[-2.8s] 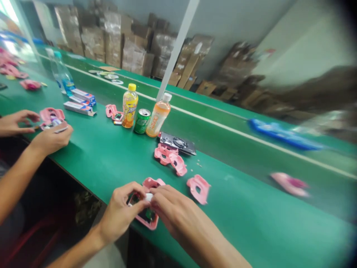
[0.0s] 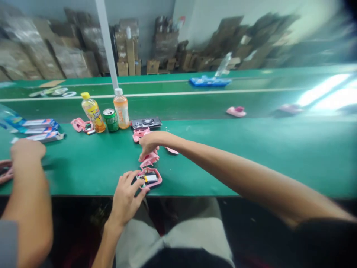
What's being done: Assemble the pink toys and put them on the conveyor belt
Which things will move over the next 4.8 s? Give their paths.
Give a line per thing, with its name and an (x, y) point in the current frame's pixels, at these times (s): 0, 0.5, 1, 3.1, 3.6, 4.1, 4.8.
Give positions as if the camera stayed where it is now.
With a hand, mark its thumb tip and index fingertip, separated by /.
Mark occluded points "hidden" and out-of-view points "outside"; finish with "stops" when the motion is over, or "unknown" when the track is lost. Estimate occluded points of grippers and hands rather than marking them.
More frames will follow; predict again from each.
pink toy camera: (150, 173) (128, 165) (125, 150) (161, 152) (161, 154) (165, 135) (169, 115)
left hand: (144, 185)/(145, 182) (116, 165)/(117, 156) (115, 155)/(123, 147) (146, 151)/(146, 143) (158, 160)/(149, 147) (135, 171)/(132, 160) (70, 166)/(75, 164)
right hand: (134, 162)/(146, 159) (130, 155)/(122, 156) (127, 155)/(131, 156) (162, 152)/(162, 153) (164, 166)/(163, 164) unknown

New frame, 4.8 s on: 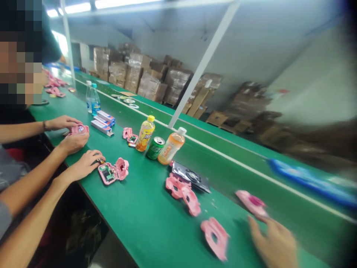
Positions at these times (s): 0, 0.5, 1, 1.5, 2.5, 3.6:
pink toy camera: (113, 172) (131, 191) (135, 188) (137, 187) stops
left hand: (102, 162)/(105, 162) (127, 206)/(132, 203) (131, 208)/(131, 205) (131, 203)/(131, 200) (132, 201)/(133, 202) (131, 206)/(135, 193)
right hand: (249, 213)/(257, 219) (133, 210)/(127, 205) (132, 201)/(130, 204) (133, 199)/(129, 201) (134, 197)/(133, 201) (134, 201)/(132, 203)

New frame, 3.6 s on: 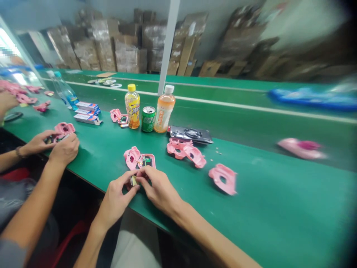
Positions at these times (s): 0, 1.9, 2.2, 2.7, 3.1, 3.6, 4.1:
pink toy camera: (140, 162) (134, 169) (129, 166) (134, 168) (134, 171) (135, 173) (138, 173)
left hand: (138, 182)/(138, 169) (139, 184)/(137, 159) (134, 180)/(129, 153) (138, 190)/(122, 160) (137, 180)/(132, 173) (138, 183)/(133, 173) (135, 183)/(135, 173)
right hand: (138, 177)/(137, 179) (169, 200)/(157, 181) (141, 176)/(136, 181) (142, 179)/(133, 179) (144, 170)/(136, 170) (144, 174)/(138, 177) (142, 180)/(138, 181)

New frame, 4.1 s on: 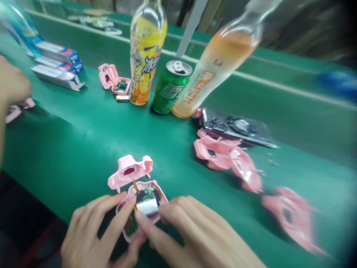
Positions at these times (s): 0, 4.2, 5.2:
pink toy camera: (141, 201) outside hidden

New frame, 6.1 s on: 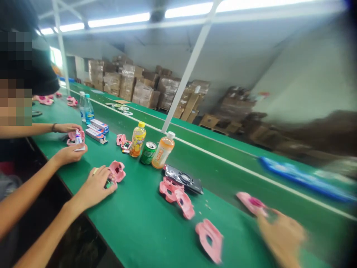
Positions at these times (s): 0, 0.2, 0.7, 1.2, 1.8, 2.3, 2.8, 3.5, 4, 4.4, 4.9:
pink toy camera: (112, 175) (140, 215) (154, 233) (143, 231) (140, 230) (142, 228) (145, 226) (156, 222) (161, 221) (152, 226) (158, 241)
yellow adhesive backing paper: (95, 171) (113, 202) (120, 202) (128, 202) (129, 202) (129, 203) (133, 205) (133, 208) (133, 209) (133, 214) hidden
left hand: (115, 185)/(114, 178) (140, 223)/(134, 200) (130, 216)/(130, 202) (133, 203)/(135, 206) (135, 205)/(134, 209) (134, 205)/(133, 208) (135, 206)/(133, 209) (132, 200)/(131, 195) (129, 206)/(126, 193) (132, 204)/(130, 195) unknown
right hand: (257, 195)/(264, 210) (233, 239)/(236, 232) (131, 204)/(128, 206) (134, 201)/(131, 200) (136, 201)/(135, 203) (136, 200)/(135, 202) (137, 201)/(136, 204) (130, 209)/(132, 210) (125, 215)/(127, 206) (129, 211)/(128, 212) unknown

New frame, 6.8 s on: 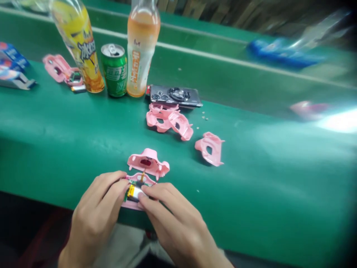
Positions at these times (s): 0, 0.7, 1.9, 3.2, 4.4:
pink toy camera: (142, 182) (143, 186) hidden (170, 221) (280, 76)
left hand: (121, 190)/(132, 185) (122, 206)/(134, 192) (63, 214)/(76, 186) (144, 196)/(139, 168) (90, 144)/(93, 138)
right hand: (149, 204)/(138, 204) (147, 200)/(138, 186) unknown

